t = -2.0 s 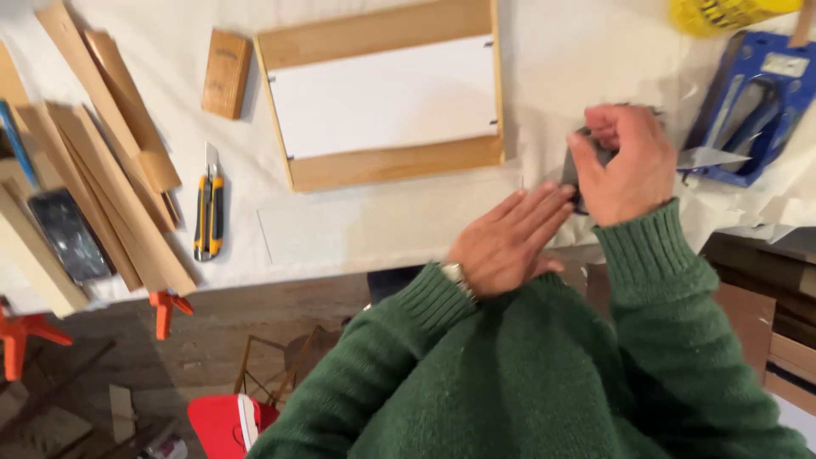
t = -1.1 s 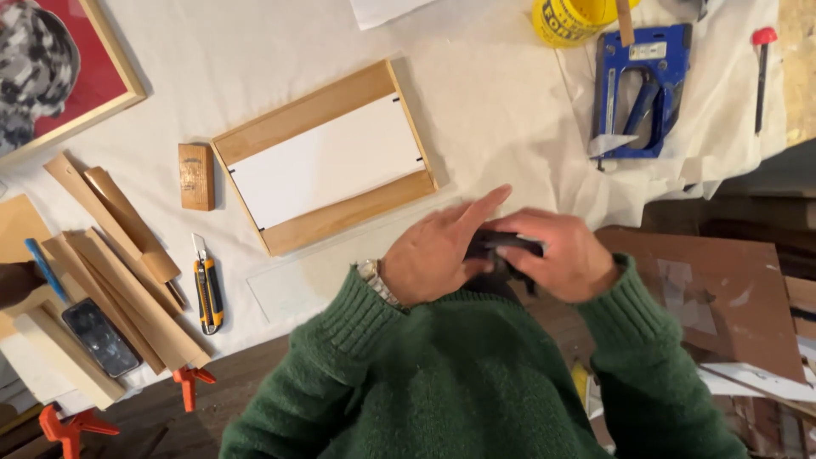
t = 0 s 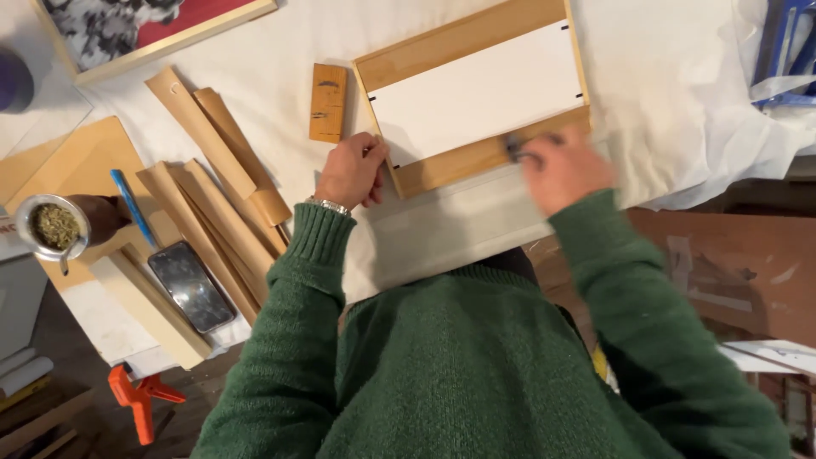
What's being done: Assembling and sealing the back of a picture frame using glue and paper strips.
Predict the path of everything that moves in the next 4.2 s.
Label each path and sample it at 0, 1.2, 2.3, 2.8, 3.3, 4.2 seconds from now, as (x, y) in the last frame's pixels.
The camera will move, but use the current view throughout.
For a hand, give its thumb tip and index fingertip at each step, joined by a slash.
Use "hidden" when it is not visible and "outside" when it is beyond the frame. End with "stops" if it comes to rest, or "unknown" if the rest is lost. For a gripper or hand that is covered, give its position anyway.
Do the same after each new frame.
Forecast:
gray cloth rag: (516, 148) (433, 174) (437, 138) (384, 173) (458, 141) (685, 43)
left hand: (383, 147)/(380, 163) (376, 145)/(372, 163) (365, 141)/(365, 159) (364, 141)/(363, 159) (370, 141)/(369, 157) (368, 148)/(370, 167)
right hand: (528, 159)/(528, 153) (434, 192)/(445, 189) (456, 150)/(456, 147) (393, 187)/(397, 178) (484, 140)/(486, 141) (655, 93)/(701, 30)

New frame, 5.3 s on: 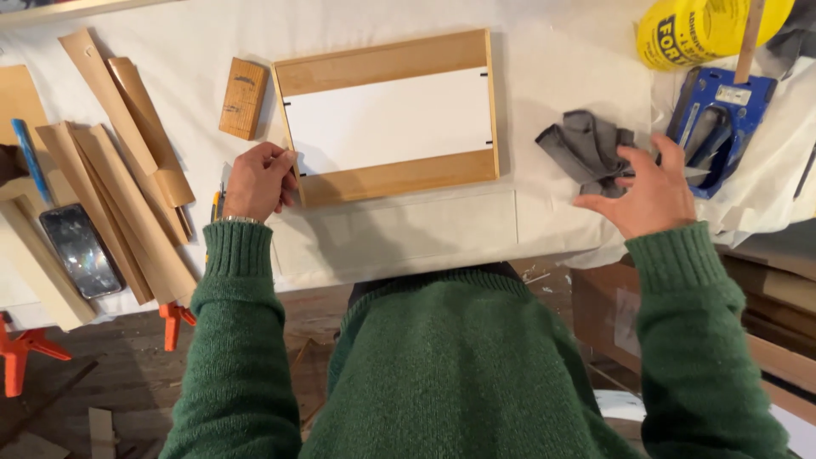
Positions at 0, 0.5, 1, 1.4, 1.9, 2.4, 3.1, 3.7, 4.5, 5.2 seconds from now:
wooden picture frame with white backing: (386, 119) (386, 119) (386, 119) (386, 119) (386, 119) (386, 119) (386, 119) (386, 119) (401, 95) (364, 58)
left hand: (289, 154)/(293, 169) (290, 156)/(295, 168) (285, 163)/(290, 173) (289, 165)/(293, 174) (286, 162)/(289, 175) (286, 161)/(291, 170) (286, 159)/(286, 172) (283, 153)/(284, 168) (451, 44)/(399, 64) (346, 55)/(340, 90)
right hand: (585, 193)/(630, 148) (476, 180)/(482, 180) (340, 200)/(342, 198) (348, 202)/(351, 199) (508, 176)/(512, 171) (413, 190)/(416, 186) (310, 203)/(312, 197) (478, 177)/(484, 168) (459, 138)/(433, 165) (418, 52)/(419, 90)

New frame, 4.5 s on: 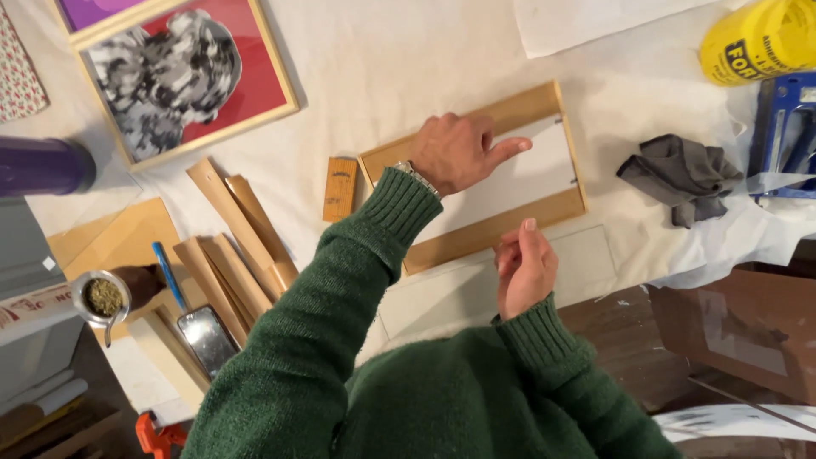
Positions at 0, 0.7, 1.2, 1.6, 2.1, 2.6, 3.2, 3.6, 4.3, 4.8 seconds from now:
wooden picture frame with white backing: (478, 185) (448, 155) (442, 138) (437, 160) stops
brown paper strip: (229, 213) (229, 213) (229, 213) (229, 213) (229, 213) (229, 213) (435, 296) (450, 298) (443, 305) (469, 304)
left hand: (528, 146)/(476, 159) (434, 158)/(423, 182) (355, 230)/(387, 238) (388, 246)/(396, 253) (381, 388)/(377, 400) (321, 421)/(322, 429) (342, 373)/(334, 372) (359, 365)/(352, 363) (374, 353)/(366, 354) (408, 309)/(393, 300)
right hand: (535, 221)/(510, 244) (493, 148)/(492, 176) (554, 180)/(535, 213) (550, 190)/(532, 218) (329, 402)/(328, 394) (207, 253)/(213, 258) (490, 287)/(491, 279) (516, 306)/(519, 299) (574, 283)/(574, 283) (568, 290)/(564, 281)

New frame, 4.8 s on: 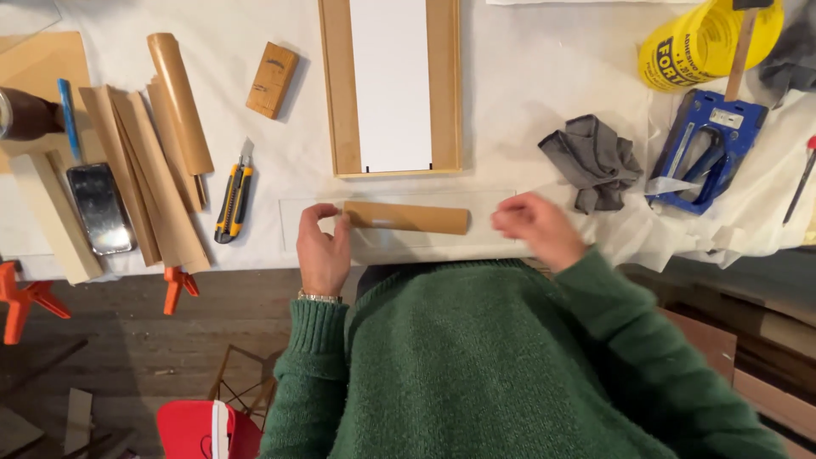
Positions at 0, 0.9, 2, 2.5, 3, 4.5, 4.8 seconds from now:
brown paper strip: (405, 218) (388, 220) (400, 222) (411, 216) (402, 215) (397, 207) (397, 207)
black-tipped brush with wooden handle: (743, 41) (743, 41) (725, 33) (704, 64) (682, 99) (440, 211) (523, 207)
left hand: (344, 216)/(331, 209) (325, 228)/(310, 223) (340, 221)/(334, 218) (339, 217)/(335, 216) (345, 241)/(345, 229) (342, 251)/(353, 222) (341, 250)/(352, 222)
right hand: (502, 215)/(500, 211) (689, 104)/(695, 104) (759, 22)/(779, 16) unknown

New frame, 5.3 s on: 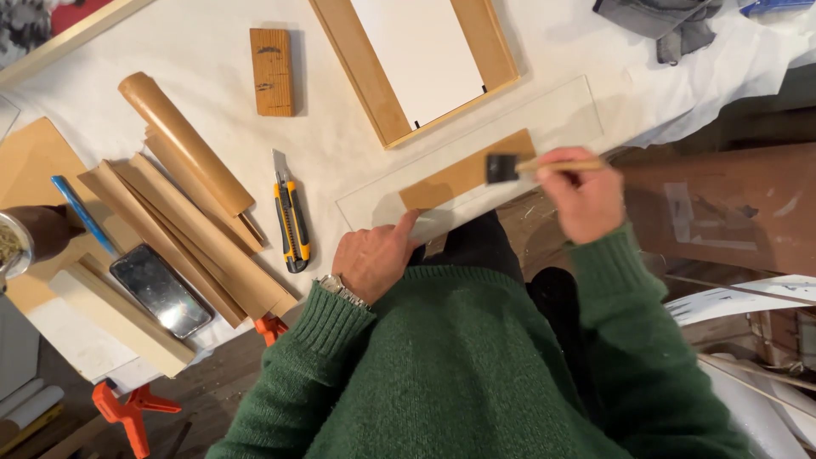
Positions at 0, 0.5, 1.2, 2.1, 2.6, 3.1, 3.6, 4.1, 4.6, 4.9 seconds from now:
black-tipped brush with wooden handle: (538, 166) (435, 228) (481, 178) (540, 152) (520, 170) (806, 155) outside outside stops
left hand: (412, 245)/(410, 214) (373, 276)/(354, 281) (364, 271)/(344, 282) (361, 267)/(345, 273) (361, 263)/(346, 268) (361, 265)/(348, 269) (365, 272)/(350, 291) (384, 268)/(372, 285) (378, 271)/(366, 287) (363, 284)/(350, 298)
right hand: (553, 168)/(556, 159) (425, 243)/(441, 250) (452, 199)/(460, 206) (509, 157)/(514, 164) (495, 197)/(502, 199) (782, 147)/(793, 145) outside outside (553, 165)/(540, 164) (542, 166)/(536, 164)

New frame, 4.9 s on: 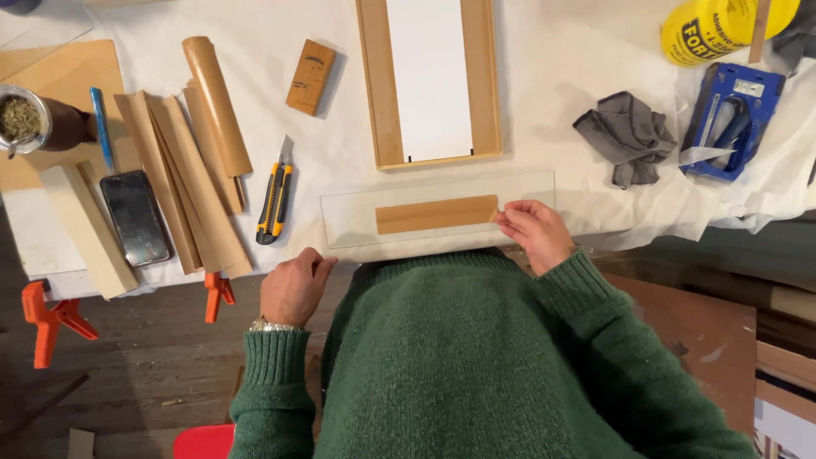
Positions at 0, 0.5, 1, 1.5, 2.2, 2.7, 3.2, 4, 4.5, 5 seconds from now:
brown paper strip: (436, 214) (436, 214) (436, 214) (436, 214) (429, 213) (432, 187) (446, 151) stops
left hand: (334, 258)/(317, 270) (328, 262)/(313, 273) (341, 262)/(327, 270) (349, 264)/(335, 269) (348, 260)/(335, 259) (378, 216)/(371, 199) (377, 156)/(366, 138) (383, 155)/(366, 137) (385, 154)/(368, 137) (382, 153)/(380, 141)
right hand: (512, 210)/(508, 209) (503, 220)/(494, 209) (494, 221)/(490, 216) (503, 212)/(505, 207) (493, 218)/(487, 209) (468, 165)/(466, 159) (510, 138)/(513, 136) stops

